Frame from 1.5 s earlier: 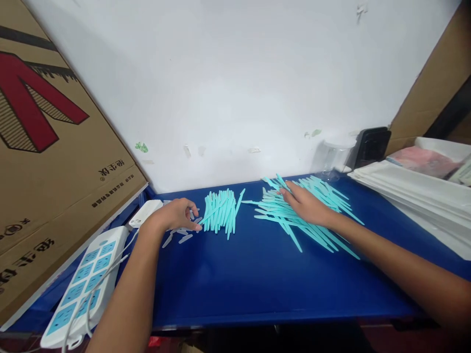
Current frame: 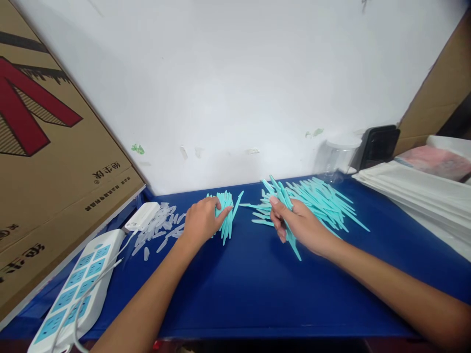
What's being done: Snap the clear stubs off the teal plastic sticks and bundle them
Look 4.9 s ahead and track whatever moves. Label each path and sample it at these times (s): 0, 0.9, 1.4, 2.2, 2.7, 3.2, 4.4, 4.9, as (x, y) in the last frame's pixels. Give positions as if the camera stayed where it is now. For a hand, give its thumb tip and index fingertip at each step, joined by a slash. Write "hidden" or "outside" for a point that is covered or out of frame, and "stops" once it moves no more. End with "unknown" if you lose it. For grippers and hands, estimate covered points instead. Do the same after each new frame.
bundle of teal plastic sticks: (282, 196) (273, 201) (286, 194) (282, 201) (287, 202) (272, 212) (277, 215) (279, 210)
small bunch of teal sticks: (224, 212) (238, 206) (250, 193) hidden hidden hidden hidden hidden
single teal plastic stick: (238, 204) (238, 204) (238, 204) (238, 204) (238, 204) (243, 202) (234, 197) (233, 193)
left hand: (231, 208)/(221, 212) (232, 218)/(229, 220) (250, 206)/(250, 217) (281, 238)/(277, 235) (252, 218)/(239, 215) (240, 213)/(234, 214) (232, 212)/(231, 214) (230, 208)/(229, 212)
right hand: (270, 198)/(281, 223) (265, 203)/(270, 220) (269, 199)/(265, 202) (267, 204)/(274, 213) (263, 207)/(272, 227) (254, 221)/(261, 228) (253, 225)/(271, 235) unknown

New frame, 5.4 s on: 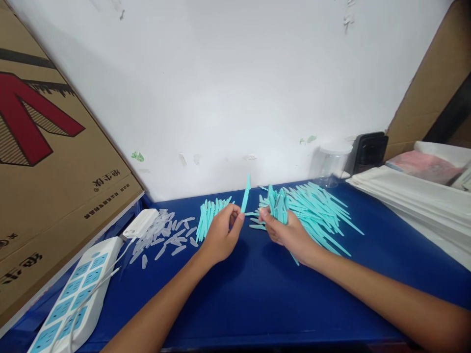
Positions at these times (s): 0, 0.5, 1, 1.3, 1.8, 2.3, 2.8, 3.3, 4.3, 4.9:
bundle of teal plastic sticks: (277, 211) (280, 206) (281, 202) (279, 204) (279, 204) (279, 204) (280, 205) (282, 202) (281, 207) (280, 207)
single teal plastic stick: (246, 196) (259, 206) hidden hidden hidden hidden hidden hidden hidden hidden
clear plastic stub: hidden hidden hidden hidden hidden hidden hidden (202, 201) (232, 209) (233, 208)
left hand: (244, 215)/(243, 221) (248, 223)/(244, 229) (194, 235)/(188, 235) (199, 226)/(194, 225) (199, 231)/(194, 226) (198, 228)/(196, 223) (194, 228)/(191, 226) (206, 204)/(205, 201) (228, 206)/(228, 207) (229, 210)/(228, 205)

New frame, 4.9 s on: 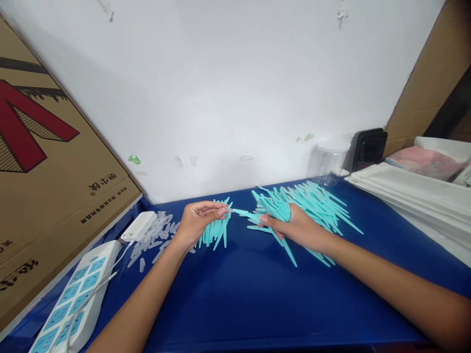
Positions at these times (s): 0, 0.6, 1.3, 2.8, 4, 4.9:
bundle of teal plastic sticks: (277, 208) (276, 204) (274, 206) (281, 198) (273, 213) (271, 215)
clear plastic stub: (230, 210) (231, 211) (236, 217) hidden hidden hidden
clear plastic stub: hidden hidden hidden (191, 249) (235, 212) (243, 226)
left hand: (225, 212)/(224, 207) (226, 214)/(224, 212) (234, 222)/(229, 220) (196, 250)/(192, 249) (234, 214)/(233, 209) (246, 228)/(238, 226)
right hand: (262, 220)/(284, 233) (263, 215)/(265, 230) (262, 219)/(265, 235) (271, 208)/(274, 198) (261, 225)/(265, 208) (260, 226)/(265, 219)

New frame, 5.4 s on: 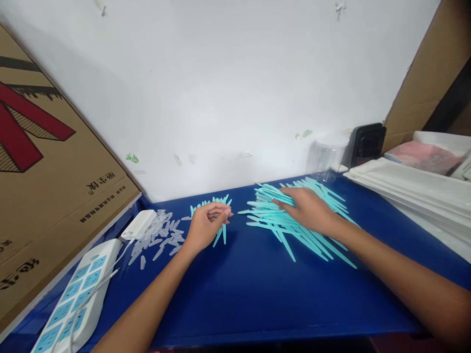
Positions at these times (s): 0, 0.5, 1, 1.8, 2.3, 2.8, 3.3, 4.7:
bundle of teal plastic sticks: (280, 196) (284, 190) (279, 197) (280, 194) (276, 203) (276, 203) (271, 210) (276, 200)
clear plastic stub: hidden hidden (183, 228) (204, 199) (235, 212) (235, 213) (244, 223) hidden
left hand: (232, 211)/(231, 211) (188, 222)/(182, 224) (189, 233)/(187, 225) (204, 202)/(202, 201) (232, 214)/(231, 213) (232, 215)/(231, 213) (244, 222)/(242, 221) (219, 205)/(218, 202)
right hand: (276, 202)/(280, 205) (287, 195)/(287, 196) (279, 203)/(284, 208) (271, 203)/(266, 200) (266, 219)/(286, 222) (266, 220)/(286, 223) (260, 224)/(273, 230) (268, 206)/(272, 217)

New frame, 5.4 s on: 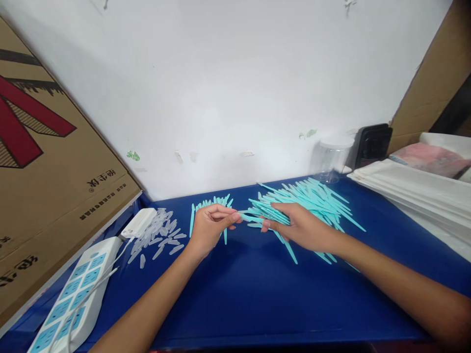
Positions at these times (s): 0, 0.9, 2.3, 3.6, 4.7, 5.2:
bundle of teal plastic sticks: (272, 213) (289, 187) (278, 205) (284, 189) (278, 203) (276, 206)
left hand: (240, 214)/(236, 214) (185, 222)/(179, 221) (235, 219)/(236, 215) (183, 236)/(176, 232) (231, 209)/(230, 211) (238, 213)/(236, 216)
right hand: (263, 223)/(267, 231) (290, 193)/(286, 190) (267, 225)/(277, 225) (280, 196)/(284, 195) (267, 217)/(270, 191) (266, 222)/(265, 199)

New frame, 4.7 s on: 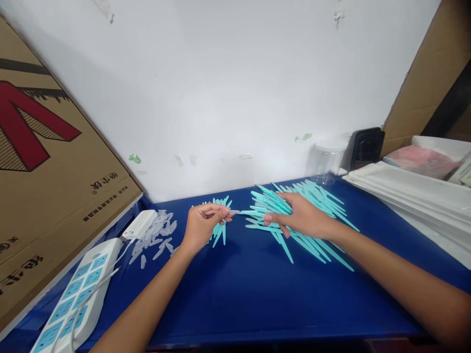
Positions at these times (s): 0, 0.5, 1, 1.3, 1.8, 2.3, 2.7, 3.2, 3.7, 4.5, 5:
bundle of teal plastic sticks: (275, 204) (273, 207) (269, 213) (274, 206) (285, 186) (282, 190) (274, 200) (271, 211) (268, 214) (295, 181) (283, 189)
clear plastic stub: (235, 212) (240, 214) (246, 226) hidden hidden hidden hidden hidden hidden hidden hidden
clear plastic stub: hidden hidden hidden hidden (177, 250) (183, 238) (213, 200) (239, 214) (247, 221) hidden hidden
left hand: (230, 209)/(229, 212) (236, 214)/(235, 216) (247, 223)/(245, 226) (235, 212)/(236, 213) (178, 242)/(175, 236) (189, 240)/(183, 240) (215, 202)/(212, 197) (235, 212)/(232, 212) (245, 220)/(240, 221) (174, 243)/(174, 236) (193, 233)/(189, 233)
right hand: (264, 218)/(268, 193) (263, 223)/(263, 200) (258, 228)/(262, 202) (267, 211)/(269, 211) (289, 195)/(287, 188) (275, 196)/(279, 204) (268, 208)/(268, 217) (262, 220)/(265, 228) (260, 223)/(264, 230) (296, 188)/(294, 189) (276, 193)/(282, 208)

